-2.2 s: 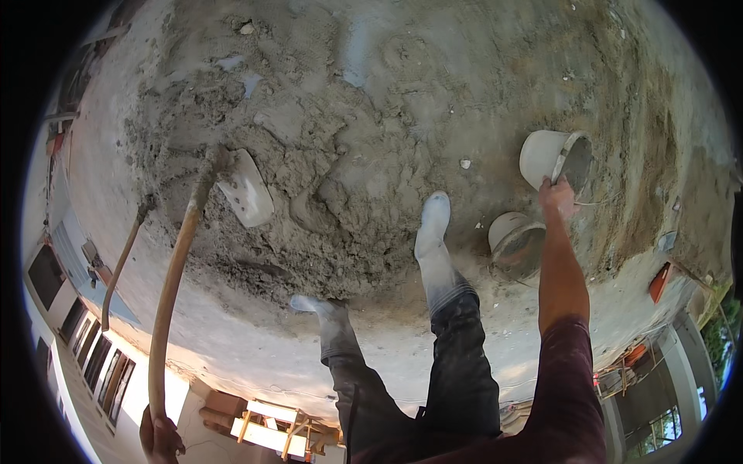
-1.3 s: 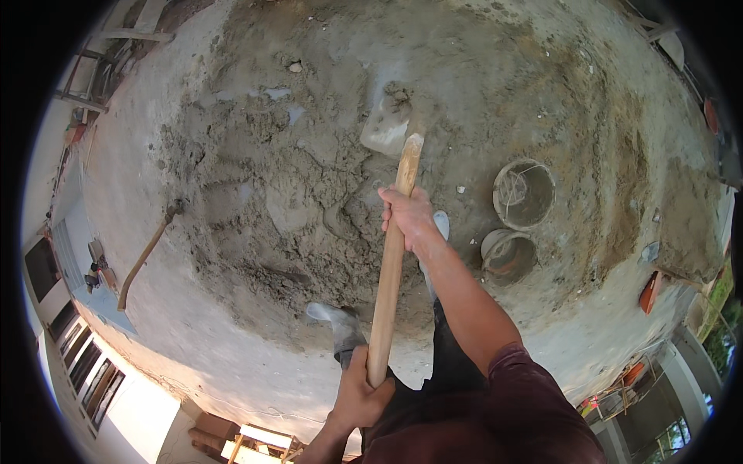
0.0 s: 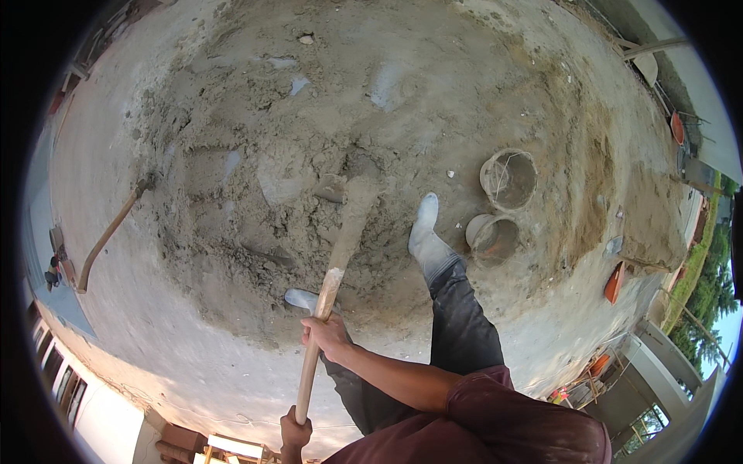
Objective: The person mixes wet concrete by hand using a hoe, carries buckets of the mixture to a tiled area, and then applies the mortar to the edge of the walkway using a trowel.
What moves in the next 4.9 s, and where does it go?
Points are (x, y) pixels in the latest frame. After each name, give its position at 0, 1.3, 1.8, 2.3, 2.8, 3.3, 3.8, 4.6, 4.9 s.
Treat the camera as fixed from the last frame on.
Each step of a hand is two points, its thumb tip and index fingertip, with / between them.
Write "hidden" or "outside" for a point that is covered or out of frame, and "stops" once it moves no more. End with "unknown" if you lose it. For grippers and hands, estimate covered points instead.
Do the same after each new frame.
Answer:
long wooden-handled hoe: (331, 284) (360, 238) (289, 310) (410, 112) (356, 82) (302, 235) (327, 316) (426, 119) (392, 144)
left hand: (305, 417)/(302, 416) (336, 344)/(333, 339) (227, 420)/(222, 416) (383, 246)/(375, 240) (376, 147)/(370, 146) (310, 351)/(307, 348) (290, 400)/(286, 399) (433, 220)/(420, 214) (410, 236)/(401, 234)
right hand: (302, 317)/(308, 324) (339, 258)/(347, 258) (263, 321)/(269, 321) (399, 94)/(410, 97) (348, 104)/(354, 105) (304, 220)/(311, 222) (294, 325)/(302, 325) (412, 109)/(419, 113) (378, 158)/(392, 155)

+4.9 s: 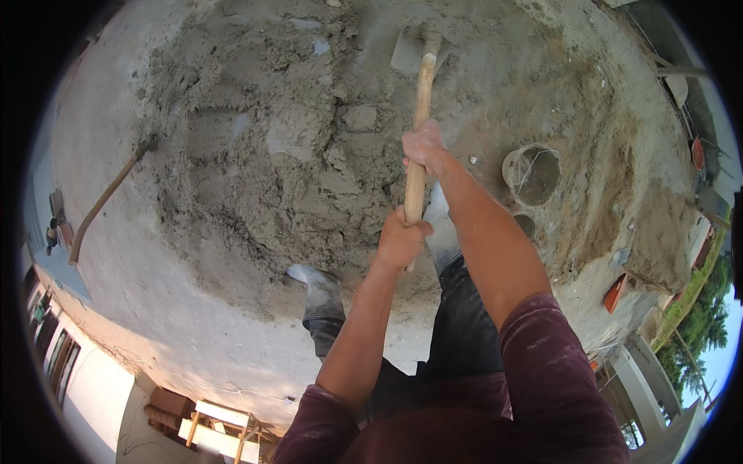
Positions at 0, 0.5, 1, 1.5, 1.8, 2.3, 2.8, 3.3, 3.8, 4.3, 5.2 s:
long wooden-handled hoe: (421, 122) (329, 286) (329, 323) (459, 192) (482, 186) (368, 303) (307, 308) (471, 197) (370, 286) (307, 340) (315, 252)
left hand: (432, 226)/(422, 223) (292, 410)/(287, 399) (268, 397)/(265, 395) (430, 328)/(423, 309) (461, 280)/(454, 270) (340, 397)/(328, 387) (214, 364)/(212, 361) (448, 320)/(442, 307) (359, 376)/(353, 373) (237, 424)/(233, 416) (353, 382)/(349, 383)
right hand: (403, 136)/(418, 133) (347, 222)/(353, 225) (294, 329)/(300, 332) (453, 157)/(459, 163) (473, 178)/(472, 186) (362, 295)/(365, 299) (284, 302)/(289, 302) (467, 169)/(470, 176) (362, 274)/(367, 277) (333, 292)/(335, 296) (298, 226)/(311, 220)

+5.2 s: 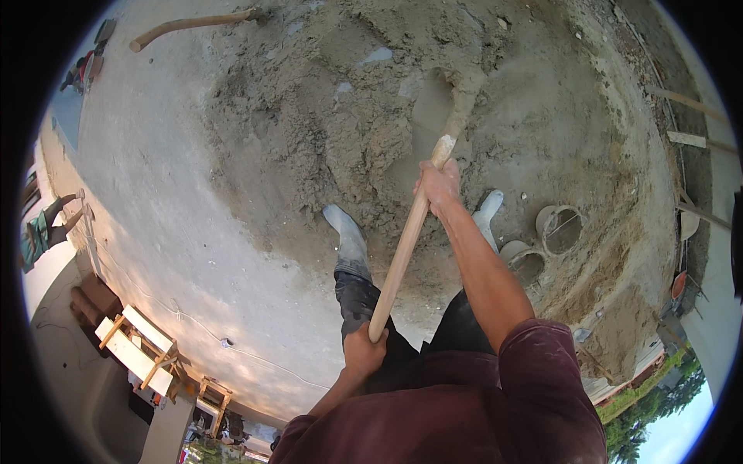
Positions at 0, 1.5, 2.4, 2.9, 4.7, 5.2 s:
long wooden-handled hoe: (426, 191) (392, 254) (389, 266) (451, 218) (571, 278) (539, 209)
left hand: (386, 331)/(376, 332) (262, 314)/(263, 305) (260, 283)/(260, 279) (396, 354)/(386, 344) (485, 294)/(488, 282) (504, 292)/(495, 280)
right hand: (422, 162)/(433, 165) (386, 239)/(387, 242) (397, 241)/(388, 246) (447, 192)/(449, 200) (574, 268)/(573, 272) (533, 189)/(533, 195)

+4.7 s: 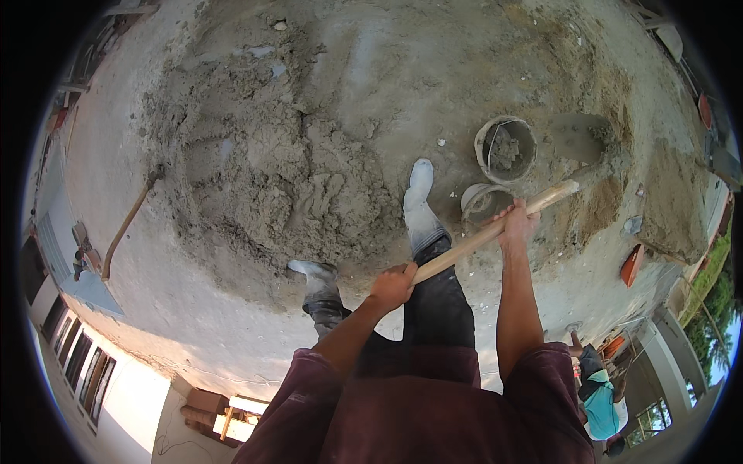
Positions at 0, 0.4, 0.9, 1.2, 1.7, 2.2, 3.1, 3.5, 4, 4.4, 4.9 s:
long wooden-handled hoe: (517, 212) (413, 171) (388, 283) (463, 275) (462, 221) (501, 190) (404, 281) (493, 295) (452, 273) (490, 233) (348, 267)
left hand: (414, 284)/(411, 271) (408, 285)/(398, 275) (396, 393)/(396, 379) (460, 422)/(456, 392) (342, 289)/(340, 275) (418, 299)/(412, 282) (415, 404)/(402, 382) (429, 423)/(420, 388) (355, 304)/(358, 296) (395, 329)/(394, 316) (330, 354)/(325, 350)
right hand: (515, 196)/(518, 201) (406, 147)/(411, 152) (376, 242)/(381, 247) (452, 229)/(455, 237) (462, 206)/(470, 211) (490, 172)/(497, 178) (392, 239)/(398, 243) (494, 260)/(495, 268) (472, 255)/(474, 259) (486, 215)/(491, 219) (353, 239)/(355, 244)

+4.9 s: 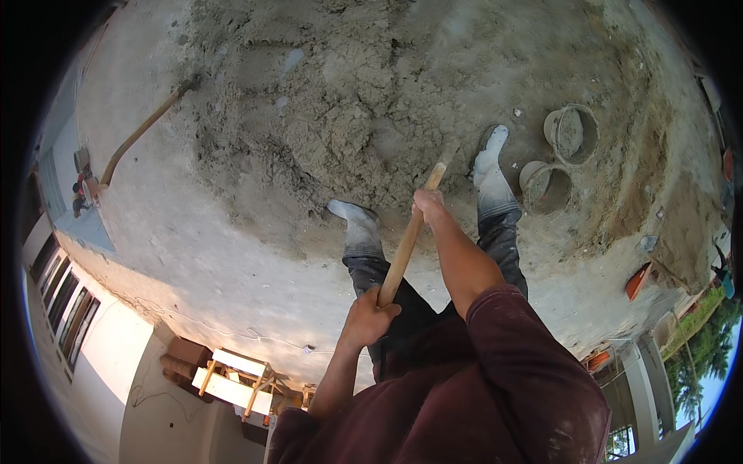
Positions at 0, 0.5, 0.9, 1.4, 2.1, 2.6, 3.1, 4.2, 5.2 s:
long wooden-handled hoe: (419, 215) (491, 238) (558, 266) (521, 245) (443, 131) (483, 118) (483, 118) hidden hidden
white mortar-stained bucket: (571, 133) (571, 133) (571, 133) (571, 133) (571, 133) (571, 133) (568, 134) (655, 232) (652, 307)
white mortar-stained bucket: (546, 187) (546, 187) (546, 187) (546, 187) (546, 187) (543, 193) (567, 253) (558, 317) (601, 344)
left hand: (402, 308)/(390, 304) (511, 361)/(482, 350) (536, 399)/(510, 367) (419, 262)/(422, 252) (350, 302)/(341, 293) (500, 93)/(484, 75) (565, 112)/(558, 117) (669, 220)/(662, 218) (662, 304)/(658, 302)
right hand: (419, 189)/(419, 194) (471, 205)/(475, 209) (550, 225)/(548, 231) (534, 232)/(533, 238) (524, 225)/(519, 229) (528, 225)/(524, 226) (538, 277)/(537, 286) (546, 331)/(546, 326) (596, 350)/(594, 347)

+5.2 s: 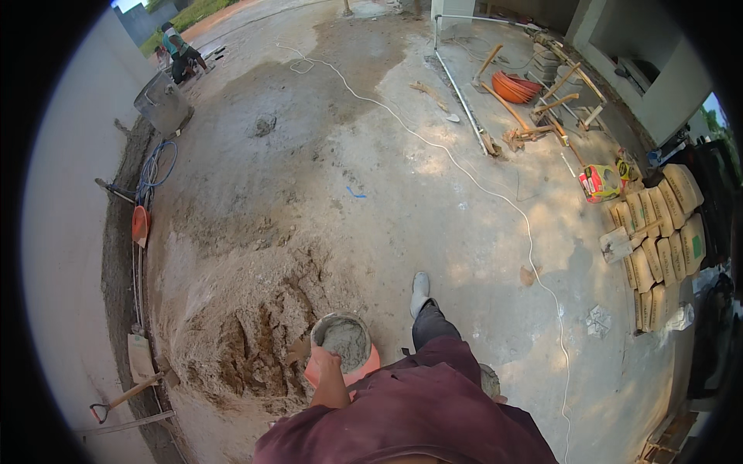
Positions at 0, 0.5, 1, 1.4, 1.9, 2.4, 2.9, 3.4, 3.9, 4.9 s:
white mortar-stained bucket: (341, 342) (327, 231) (327, 123) (328, 75) (336, 43) (363, 12) (400, 6) (439, 2) (484, 7) (538, 18)
white mortar-stained bucket: (488, 382) (476, 225) (431, 108) (415, 71) (407, 45) (409, 34) (427, 25) (453, 21) (499, 23) (560, 33)
left hand: (312, 345)/(323, 347) (297, 236)/(309, 240) (308, 130)/(315, 131) (310, 77)/(317, 80) (323, 41)/(327, 43) (357, 9)/(359, 9) outside/(395, 2) outside (481, 1)/(481, 4) (535, 12)/(535, 14)
right hand: (502, 390)/(499, 394) (496, 227)/(491, 234) (452, 102)/(451, 112) (429, 65)/(429, 71) (416, 41)/(415, 43) (418, 29)/(414, 30) (428, 19)/(426, 20) (456, 14)/(454, 15) (499, 16)/(498, 17) (563, 29)/(561, 29)

